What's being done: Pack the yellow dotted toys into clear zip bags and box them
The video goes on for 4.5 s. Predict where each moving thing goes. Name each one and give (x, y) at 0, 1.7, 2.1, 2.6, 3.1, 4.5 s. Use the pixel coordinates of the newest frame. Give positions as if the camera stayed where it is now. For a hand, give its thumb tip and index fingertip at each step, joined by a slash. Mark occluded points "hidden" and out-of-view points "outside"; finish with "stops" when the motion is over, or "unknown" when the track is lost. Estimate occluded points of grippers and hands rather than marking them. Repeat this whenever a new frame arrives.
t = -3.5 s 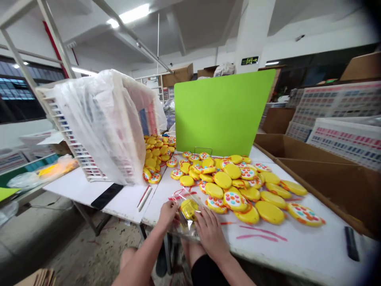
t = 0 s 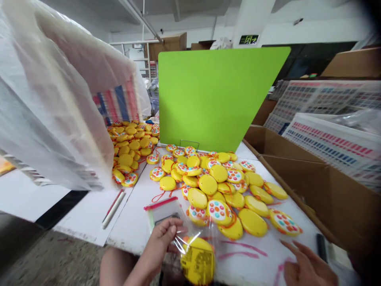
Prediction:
yellow dotted toy: (198, 198) (198, 198) (194, 196) (188, 203) (168, 199) (172, 222)
clear zip bag: (167, 218) (171, 229) (172, 229) (173, 235) (171, 239) (173, 236)
left hand: (178, 225)/(181, 225) (162, 214)/(163, 210) (165, 216)/(166, 213) (168, 222)/(173, 214) (174, 224)/(177, 218) (170, 220)/(172, 218)

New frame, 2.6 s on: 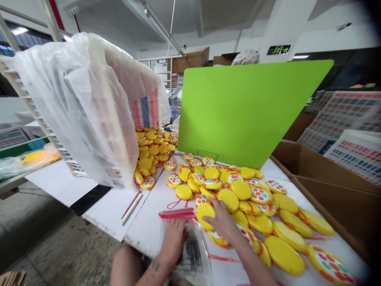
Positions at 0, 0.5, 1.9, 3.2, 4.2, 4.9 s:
yellow dotted toy: (205, 214) (184, 207) (187, 231) (195, 258) (200, 256) (206, 271)
clear zip bag: (188, 245) (186, 249) (189, 246) (192, 257) (195, 250) (201, 265)
left hand: (183, 230)/(189, 223) (189, 234)/(193, 228) (186, 228)/(187, 226) (190, 230)/(194, 229) (189, 228)/(185, 230) (187, 232)/(188, 228)
right hand: (206, 214)/(208, 200) (188, 206)/(187, 197) (193, 214)/(192, 219) (199, 228)/(194, 218) (312, 283)/(309, 266) (228, 244)/(223, 236)

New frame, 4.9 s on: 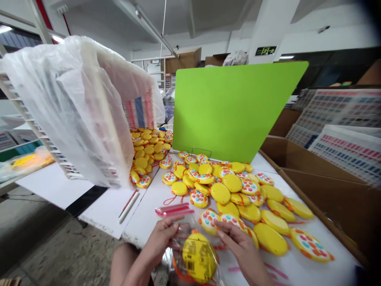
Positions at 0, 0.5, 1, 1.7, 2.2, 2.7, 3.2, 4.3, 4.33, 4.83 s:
yellow dotted toy: (210, 222) (210, 222) (210, 222) (208, 218) (189, 206) (181, 213) (183, 233) (177, 247) stops
clear zip bag: hidden hidden (185, 239) (180, 240) (182, 244) (182, 245) (183, 244) (180, 241) (180, 240) (177, 240)
left hand: (182, 224)/(183, 220) (186, 224)/(184, 233) (180, 234)/(182, 223) (179, 226)/(181, 224) (182, 227)/(184, 222) (182, 228)/(183, 225) (179, 224)/(182, 223) (176, 218)/(176, 217) (174, 216)/(173, 213) (170, 214)/(169, 219)
right hand: (219, 232)/(216, 225) (224, 230)/(219, 236) unknown

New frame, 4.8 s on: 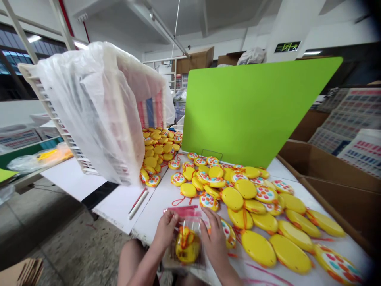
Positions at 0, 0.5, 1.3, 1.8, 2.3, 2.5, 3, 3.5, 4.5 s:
yellow dotted toy: (187, 246) (191, 247) (194, 248) (194, 249) (196, 251) (203, 255) (209, 256) outside hidden
clear zip bag: (186, 241) (188, 245) (191, 244) (191, 244) (192, 244) (199, 250) (206, 254) outside hidden
yellow dotted toy: (226, 234) (226, 234) (226, 234) (226, 234) (226, 234) (226, 234) (226, 234) (226, 234) (216, 216)
left hand: (179, 215)/(178, 219) (186, 223)/(194, 219) (181, 219)/(183, 219) (187, 220)/(182, 224) (184, 221)/(185, 219) (186, 222)/(189, 220) (192, 224)/(185, 233) (185, 228)/(186, 224) (192, 229)/(191, 215)
right hand: (202, 220)/(200, 210) (193, 212)/(186, 203) (255, 243)/(253, 241) (282, 265)/(278, 253) (212, 225)/(210, 223) (221, 231)/(218, 227) (224, 234)/(219, 239) (283, 235)/(283, 225) (219, 213)/(219, 197)

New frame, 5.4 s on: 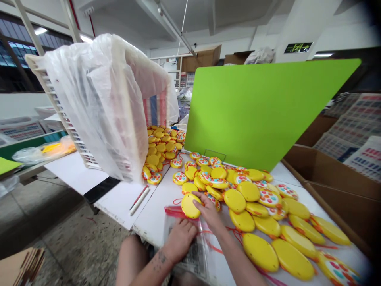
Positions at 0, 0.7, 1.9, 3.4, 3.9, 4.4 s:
yellow dotted toy: (192, 206) (193, 228) (192, 246) (194, 249) stops
left hand: (196, 232)/(195, 234) (191, 224)/(191, 224) (191, 222)/(198, 224) (141, 200)/(143, 196) (109, 191)/(102, 179) (124, 185)/(117, 179)
right hand: (194, 200)/(192, 192) (205, 216)/(202, 213) (193, 218)/(185, 206) unknown

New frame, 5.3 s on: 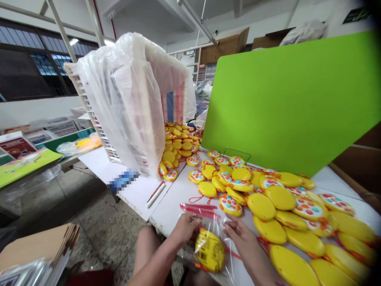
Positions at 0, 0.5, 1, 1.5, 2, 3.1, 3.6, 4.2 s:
yellow dotted toy: (210, 250) (209, 250) (209, 249) (211, 250) (211, 246) (218, 244) outside hidden
clear zip bag: (207, 245) (206, 246) (207, 246) (209, 247) (209, 243) (214, 241) outside hidden
yellow dotted toy: (293, 267) (293, 267) (293, 267) (293, 267) (293, 267) (293, 267) (293, 267) (276, 259)
left hand: (202, 221)/(202, 221) (198, 223)/(202, 220) (198, 221)/(200, 215) (198, 224)/(201, 220) (197, 221)/(199, 216) (195, 215)/(196, 211) (203, 222)/(202, 219) (203, 228)/(205, 223)
right hand: (224, 224)/(225, 214) (226, 227)/(225, 222) (224, 226)/(221, 219) (227, 228)/(224, 224) (225, 224)/(222, 218) (237, 226)/(235, 233) outside (269, 252)/(277, 240)

